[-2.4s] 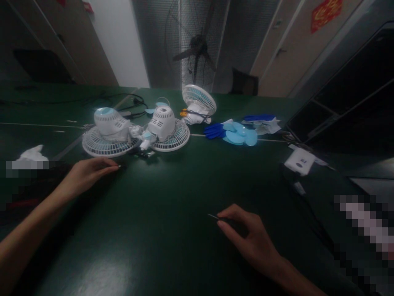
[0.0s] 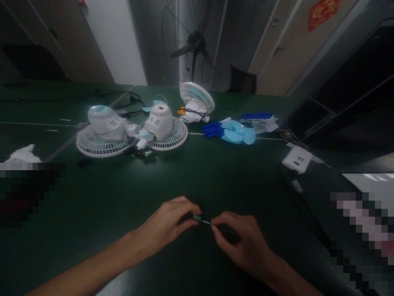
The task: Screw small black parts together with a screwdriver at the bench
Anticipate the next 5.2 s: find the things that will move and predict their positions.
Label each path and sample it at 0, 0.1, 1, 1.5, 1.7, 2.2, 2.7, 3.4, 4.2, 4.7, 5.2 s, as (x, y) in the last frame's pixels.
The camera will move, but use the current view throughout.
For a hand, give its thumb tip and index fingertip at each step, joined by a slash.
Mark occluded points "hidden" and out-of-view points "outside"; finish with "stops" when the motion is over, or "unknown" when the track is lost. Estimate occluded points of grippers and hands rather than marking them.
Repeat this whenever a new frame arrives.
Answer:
black-handled screwdriver: (222, 229) (221, 229) (230, 220) stops
small black part with green circuit board: (193, 217) (194, 218) (121, 165) stops
left hand: (197, 225)/(200, 219) (197, 226)/(201, 219) (115, 173)/(116, 160) (109, 174)/(107, 168) (109, 174)/(108, 167) (108, 172)/(106, 167) (105, 166)/(98, 169) (106, 165)/(98, 168) (102, 160)/(104, 155) (109, 164)/(107, 157) (120, 167)/(120, 160)
right hand: (216, 229)/(211, 229) (214, 230)/(210, 229) (223, 223)/(220, 221) stops

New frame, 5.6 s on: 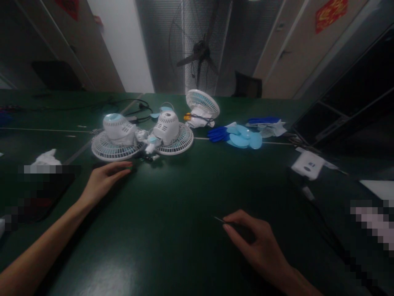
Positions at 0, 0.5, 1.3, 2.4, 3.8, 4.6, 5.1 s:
black-handled screwdriver: (235, 226) (234, 227) (229, 236) (238, 226) stops
small black part with green circuit board: (131, 169) (131, 169) (197, 223) (192, 224) (119, 170) stops
left hand: (130, 171)/(130, 164) (130, 171)/(129, 164) (199, 230)/(210, 211) (190, 229)/(198, 225) (114, 184)/(116, 179) (107, 183)/(104, 180) (112, 173)/(112, 168)
right hand: (226, 227)/(224, 225) (227, 227)/(223, 225) (223, 235)/(218, 234) (231, 227)/(227, 223) stops

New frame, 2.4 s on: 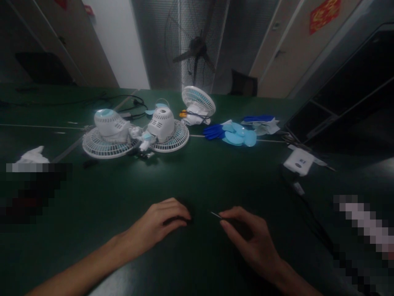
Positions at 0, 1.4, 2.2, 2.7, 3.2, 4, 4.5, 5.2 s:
black-handled screwdriver: (231, 222) (231, 221) (231, 222) (230, 221) (231, 221) (222, 227) (223, 231) (220, 234)
small black part with green circuit board: (187, 220) (112, 168) (112, 168) (109, 166) (111, 166) (155, 195) (192, 220) (192, 222)
left hand: (184, 225)/(192, 221) (107, 182)/(108, 177) (99, 181)/(97, 178) (105, 171)/(104, 166) (107, 170)/(107, 166) (174, 216)/(185, 212) (192, 227)/(199, 218) (196, 230)/(198, 223)
right hand: (224, 222)/(221, 219) (224, 223)/(220, 219) (223, 223)/(220, 220) (223, 223)/(219, 220) (223, 223)/(219, 220) (216, 229)/(213, 226) (217, 232)/(212, 230) (215, 235)/(209, 232)

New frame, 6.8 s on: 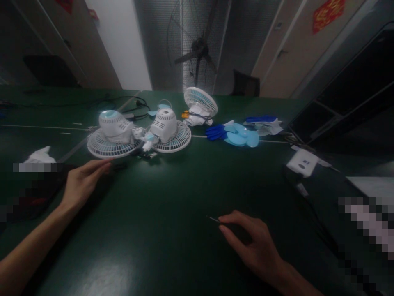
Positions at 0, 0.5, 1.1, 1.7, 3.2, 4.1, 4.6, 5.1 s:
left hand: (112, 168)/(111, 158) (111, 163)/(110, 160) (116, 166)/(112, 163) (115, 166)/(113, 160) (113, 167)/(109, 160) (117, 169)/(115, 164) (121, 168)/(119, 164) (121, 168)/(119, 165)

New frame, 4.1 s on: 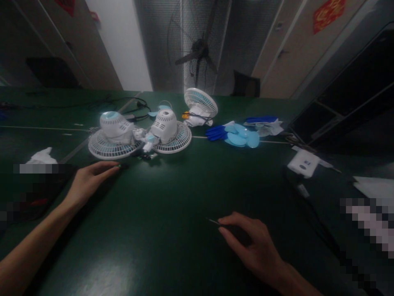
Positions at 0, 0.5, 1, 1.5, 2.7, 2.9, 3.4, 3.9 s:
black-handled screwdriver: (229, 228) (229, 227) (229, 228) (227, 228) (224, 234) stops
small black part with green circuit board: (119, 168) (122, 167) (123, 167) hidden (193, 223) stops
right hand: (224, 232)/(220, 225) (224, 232)/(219, 225) (224, 231)/(219, 225) (221, 231)/(217, 226) (217, 235)/(213, 233) stops

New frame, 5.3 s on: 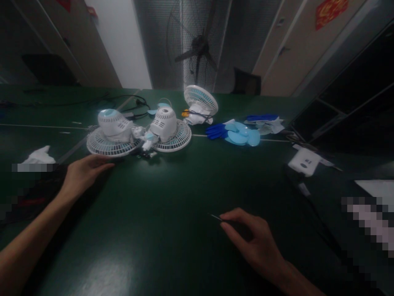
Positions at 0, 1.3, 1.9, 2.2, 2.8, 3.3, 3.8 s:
black-handled screwdriver: (233, 224) (232, 224) (232, 224) (231, 224) (232, 224) (231, 224) (225, 231)
small black part with green circuit board: (114, 163) (114, 160) (119, 161) (119, 162) (119, 162) (123, 162) (193, 221)
left hand: (114, 165)/(110, 159) (110, 161)/(108, 155) (119, 162)/(116, 158) (119, 162)/(116, 157) (119, 162)/(115, 158) (124, 164)/(122, 162) (197, 232)/(203, 220)
right hand: (224, 226)/(221, 222) (224, 227)/(220, 222) (224, 226)/(220, 222) (224, 227)/(220, 222) (224, 227)/(220, 223) (223, 227)/(219, 224) (220, 235)/(214, 231)

